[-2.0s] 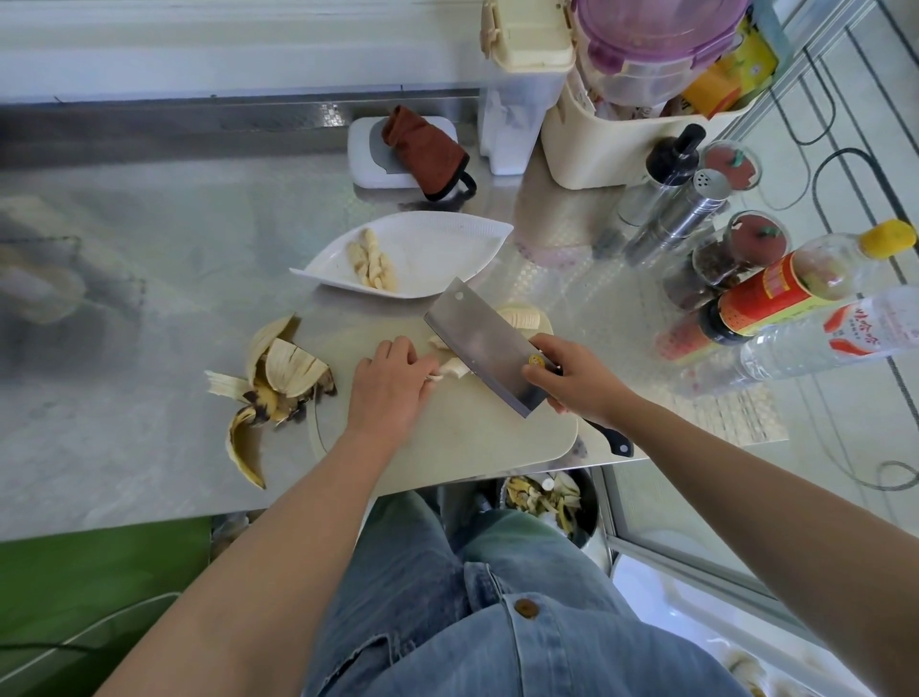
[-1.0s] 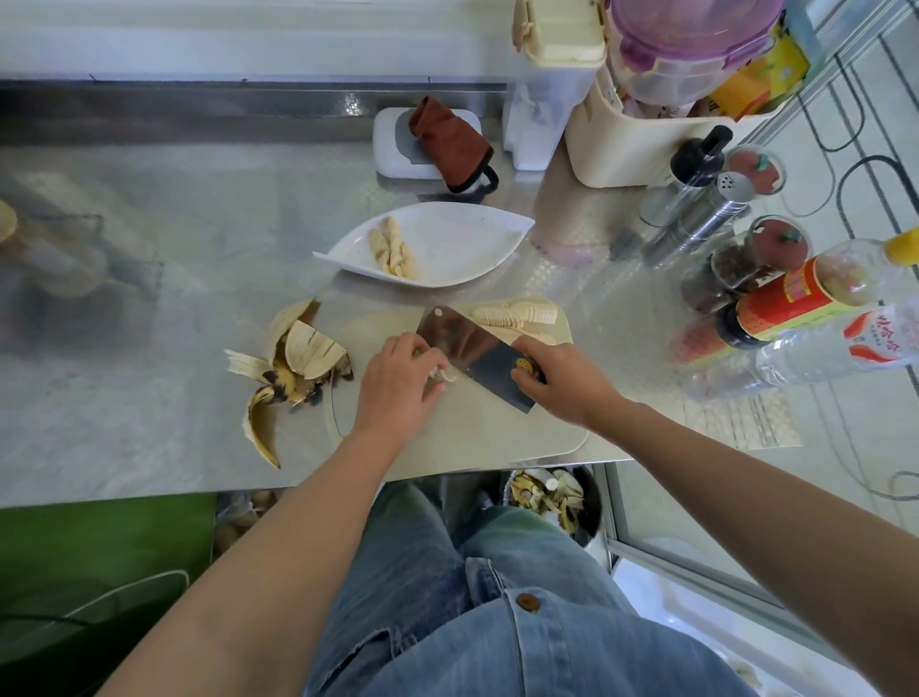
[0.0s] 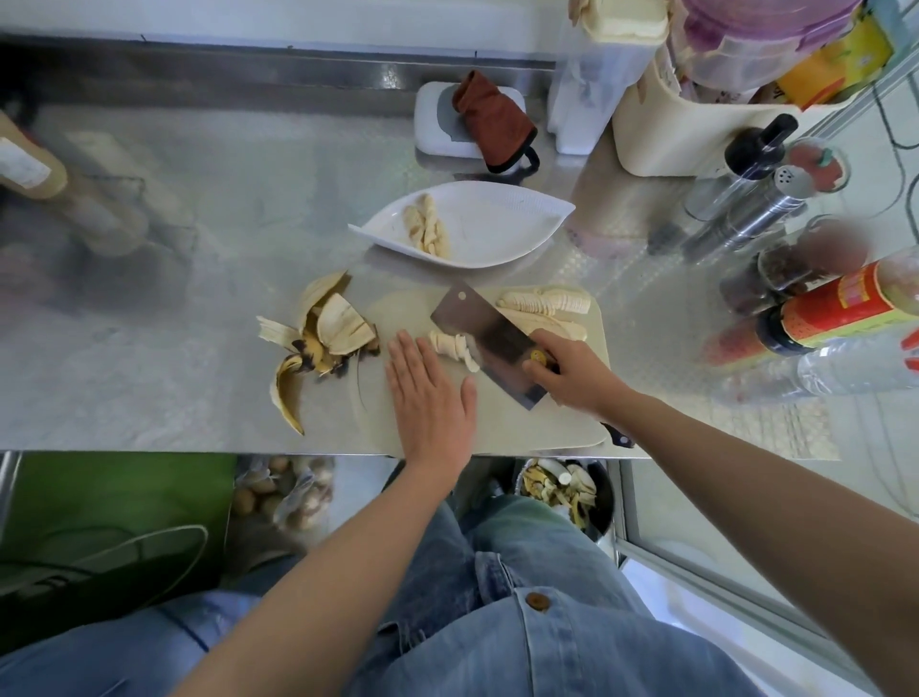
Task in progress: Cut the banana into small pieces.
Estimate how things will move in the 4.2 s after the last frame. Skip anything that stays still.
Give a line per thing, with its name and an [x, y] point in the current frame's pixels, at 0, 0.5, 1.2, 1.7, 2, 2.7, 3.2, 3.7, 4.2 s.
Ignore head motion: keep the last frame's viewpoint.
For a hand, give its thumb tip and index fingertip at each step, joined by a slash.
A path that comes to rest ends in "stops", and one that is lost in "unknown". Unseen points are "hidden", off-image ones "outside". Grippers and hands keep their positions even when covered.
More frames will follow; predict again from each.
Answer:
steel cleaver with black handle: [497, 346] [502, 366] [503, 254] [487, 234] [487, 238] [503, 239] [495, 236] [506, 237] [517, 238]
short row of banana slices: [454, 348] [455, 342] [473, 221] [452, 204] [438, 207] [435, 203] [437, 207] stops
left hand: [467, 373]/[412, 336] [488, 360]/[432, 330] [464, 256]/[458, 224] [469, 238]/[470, 212] [459, 240]/[451, 213] [446, 224]/[439, 219] [482, 237]/[486, 217] [454, 229]/[447, 218] [449, 242]/[448, 242]
right hand: [527, 362]/[533, 365] [514, 378]/[507, 370] [519, 275]/[512, 273] [498, 260]/[497, 266] [501, 265]/[497, 268] [521, 262]/[518, 258] [514, 258]/[509, 258] [527, 258]/[523, 255] [539, 263]/[532, 254]

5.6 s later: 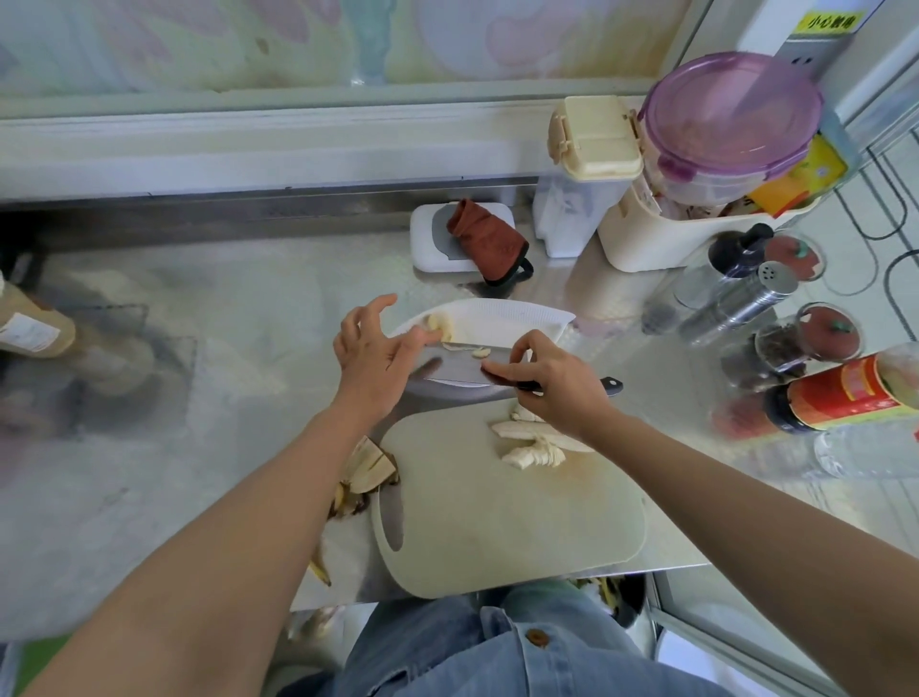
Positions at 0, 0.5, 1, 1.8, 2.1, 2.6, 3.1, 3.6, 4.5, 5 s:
steel cleaver with black handle: [468, 369] [476, 367] [494, 369] [538, 346] [514, 350] [505, 342] [507, 340] [505, 344] [498, 369] [501, 358]
left hand: [418, 325]/[437, 333] [465, 350]/[485, 345] [446, 342]/[449, 340] [460, 372]/[459, 352] [449, 380]/[454, 367] [399, 306]/[445, 312] [399, 312]/[449, 319] [410, 313]/[461, 319] [406, 311]/[459, 313] [392, 326]/[438, 330]
right hand: [515, 387]/[486, 368] [509, 388]/[491, 374] [556, 395]/[526, 379] [582, 391]/[568, 367] [554, 363]/[567, 387] [541, 360]/[538, 371] [542, 362]/[536, 369] [540, 367]/[533, 368] [525, 392]/[530, 400] [531, 381]/[534, 392]

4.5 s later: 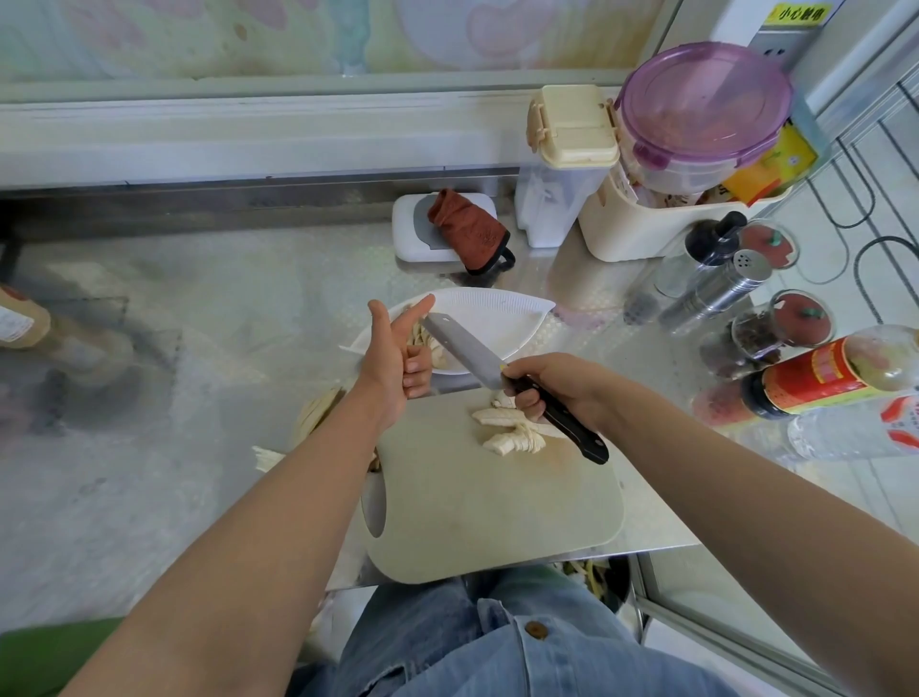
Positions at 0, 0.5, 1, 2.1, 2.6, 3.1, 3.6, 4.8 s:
steel cleaver with black handle: [477, 355] [480, 344] [480, 354] [482, 344] [496, 354] [573, 398] [629, 470] [612, 485]
left hand: [384, 297]/[439, 300] [371, 313]/[418, 317] [427, 331]/[427, 314] [418, 344]/[413, 358] [412, 369]/[400, 366] [487, 444]/[476, 428] [528, 454]/[514, 430] [541, 454]/[523, 437]
right hand: [504, 378]/[508, 385] [510, 367]/[512, 377] [516, 363]/[509, 361] [517, 356]/[512, 358] [534, 370]/[527, 369] [617, 419]/[618, 430] [673, 480]/[681, 491] [656, 497]/[657, 506]

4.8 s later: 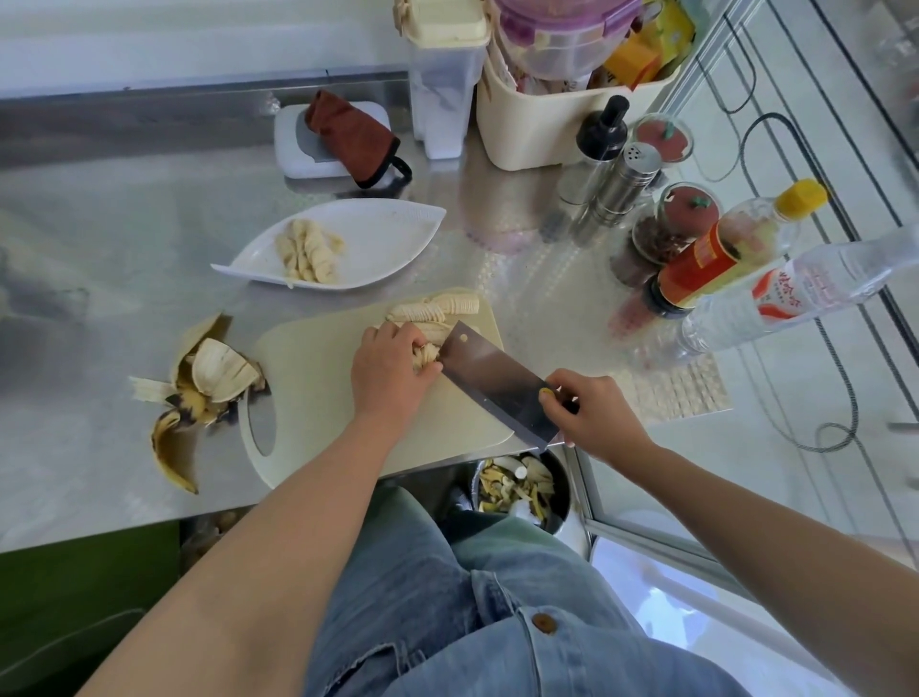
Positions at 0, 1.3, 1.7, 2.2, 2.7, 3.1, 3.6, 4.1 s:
steel cleaver with black handle: [504, 385] [512, 386] [498, 388] [475, 389] [458, 394] [450, 385] [464, 387] [453, 400]
curved row of banana slices: [425, 354] [439, 354] [433, 369] [412, 372] [411, 375] [407, 364] [416, 371] [409, 376]
left hand: [437, 364]/[418, 348] [443, 358]/[433, 349] [438, 378]/[431, 367] [419, 391]/[372, 368] [412, 394]/[390, 380] [411, 379]/[389, 358] [413, 384]/[386, 357] [413, 393]/[390, 357]
right hand: [545, 392]/[546, 401] [554, 404]/[555, 413] [539, 404]/[539, 413] [516, 399]/[511, 406] [493, 407]/[491, 416] [485, 400]/[487, 414] [503, 402]/[501, 410] [486, 413]/[486, 423]

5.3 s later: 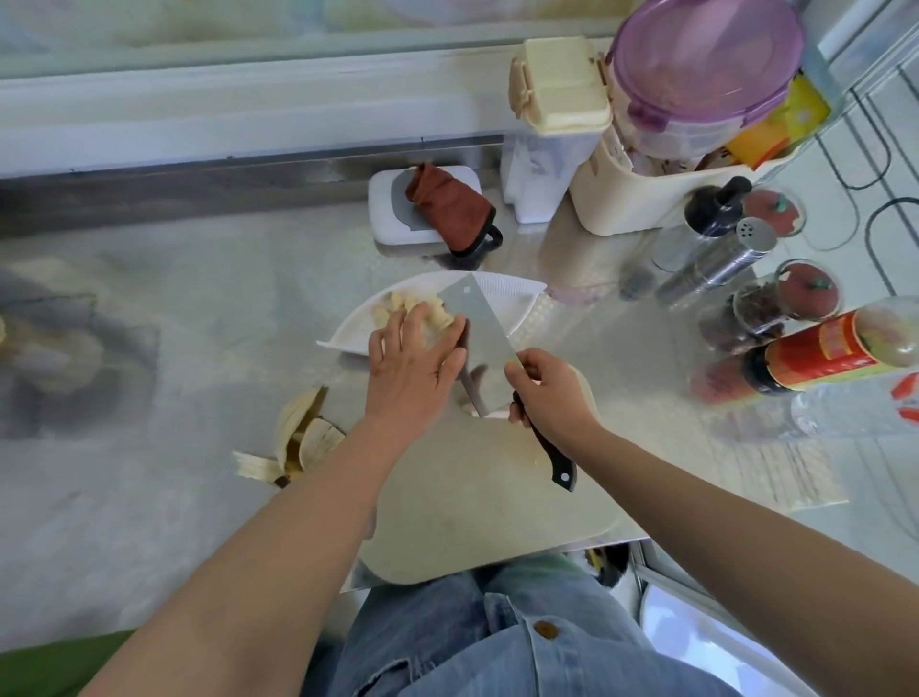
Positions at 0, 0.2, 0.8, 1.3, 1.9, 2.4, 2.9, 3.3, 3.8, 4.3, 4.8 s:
steel cleaver with black handle: [485, 345] [493, 346] [497, 335] [568, 324] [636, 401] [627, 373] [622, 377] [602, 397] [610, 366] [503, 341] [516, 338]
small stack of banana slices: [552, 377] [552, 377] [552, 377] [552, 377] [552, 377] [552, 377] [552, 377] [551, 385] [564, 338] [454, 300] hidden
left hand: [455, 347]/[453, 316] [457, 349]/[450, 317] [458, 350]/[440, 313] [473, 393]/[476, 366] [530, 413]/[517, 370] [540, 406]/[524, 371] [540, 406]/[523, 371] [536, 408]/[520, 372] [526, 390]/[515, 358] [484, 351]/[473, 310] [481, 339]/[467, 301]
right hand: [515, 361]/[508, 370] [527, 365]/[522, 378] [534, 351]/[533, 368] [604, 357]/[596, 363] [684, 407]/[683, 418] [674, 381]/[675, 393] [670, 384]/[676, 399] [643, 397]/[653, 414] [654, 380]/[658, 398] [537, 357]/[533, 371] [555, 352]/[554, 367]

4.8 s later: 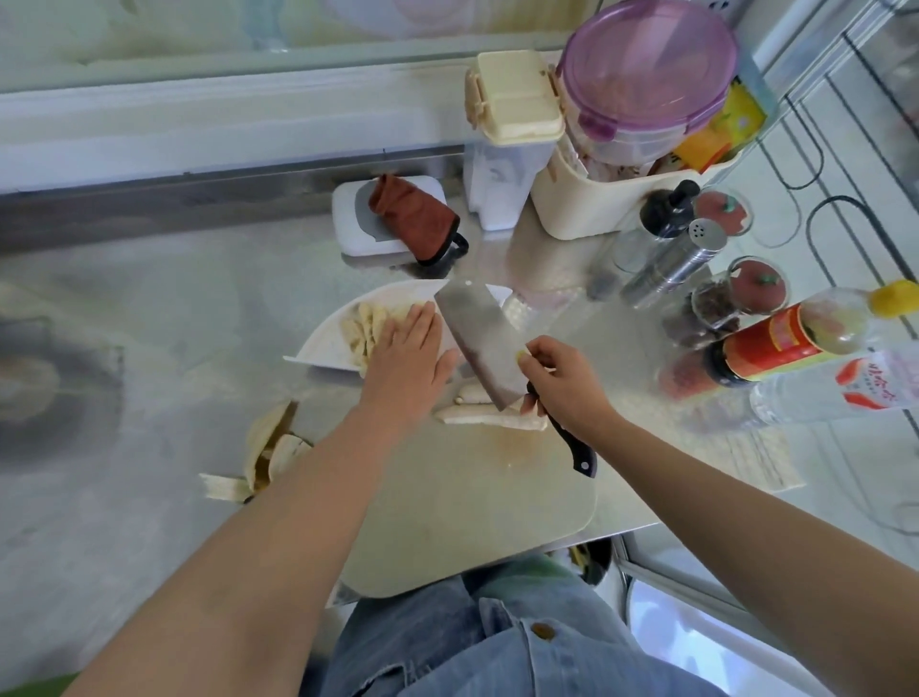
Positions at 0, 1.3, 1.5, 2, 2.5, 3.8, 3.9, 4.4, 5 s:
steel cleaver with black handle: [484, 343] [548, 386] [531, 386] [531, 387] [530, 383] [525, 349] [522, 345] [489, 324] [498, 340]
tapered row of banana slices: [472, 394] [478, 386] [476, 385] [479, 385] [479, 384] [474, 336] [471, 331] [442, 304] hidden
left hand: [451, 347]/[435, 310] [469, 418]/[458, 391] [464, 423]/[450, 401] [473, 425]/[459, 399] [471, 421]/[455, 404] [485, 382]/[457, 345] [482, 375]/[453, 338] [428, 329]/[418, 296] [462, 344]/[452, 313]
right hand: [523, 356]/[522, 371] [586, 377]/[588, 387] [571, 375]/[573, 388] [570, 376]/[569, 386] [569, 367]/[565, 375] [569, 351]/[567, 365] [564, 348]/[565, 362] [527, 324]/[526, 338] [537, 346]/[539, 364]

